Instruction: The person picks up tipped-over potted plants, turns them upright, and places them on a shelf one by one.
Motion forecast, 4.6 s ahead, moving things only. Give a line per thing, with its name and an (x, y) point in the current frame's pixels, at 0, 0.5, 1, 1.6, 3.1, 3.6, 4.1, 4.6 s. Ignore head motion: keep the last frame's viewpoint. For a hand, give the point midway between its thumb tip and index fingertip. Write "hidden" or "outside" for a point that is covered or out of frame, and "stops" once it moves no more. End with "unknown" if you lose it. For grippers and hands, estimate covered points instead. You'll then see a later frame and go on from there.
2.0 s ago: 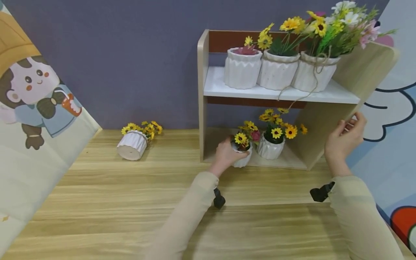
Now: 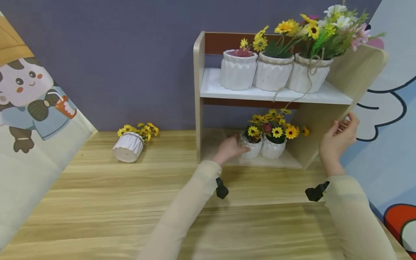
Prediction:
white pot with yellow flowers: (132, 143) (132, 143) (132, 143) (132, 143) (132, 141) (133, 143) (140, 144) (144, 147)
left hand: (246, 141) (238, 147) (221, 153) (191, 150) (135, 138) (135, 138) (139, 144) (144, 152)

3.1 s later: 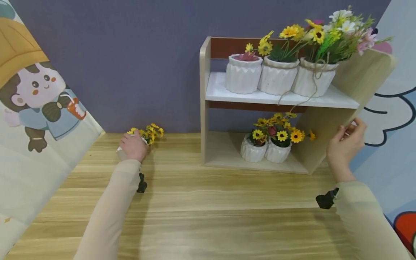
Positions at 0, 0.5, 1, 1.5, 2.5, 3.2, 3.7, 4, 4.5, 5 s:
white pot with yellow flowers: (138, 142) (139, 144) (146, 145) (150, 148) (150, 149) (151, 150) (161, 155) (170, 160) (191, 166) (216, 168)
left hand: (142, 139) (141, 139) (145, 145) (149, 153) (147, 148) (149, 150) (159, 154) (168, 157) (190, 164) (216, 167)

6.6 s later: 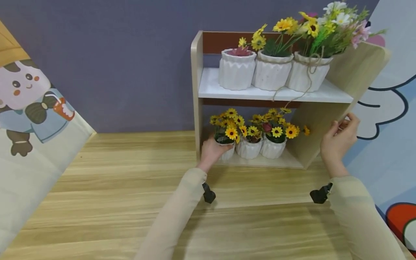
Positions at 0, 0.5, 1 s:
right hand: (347, 114) (347, 114) (332, 130)

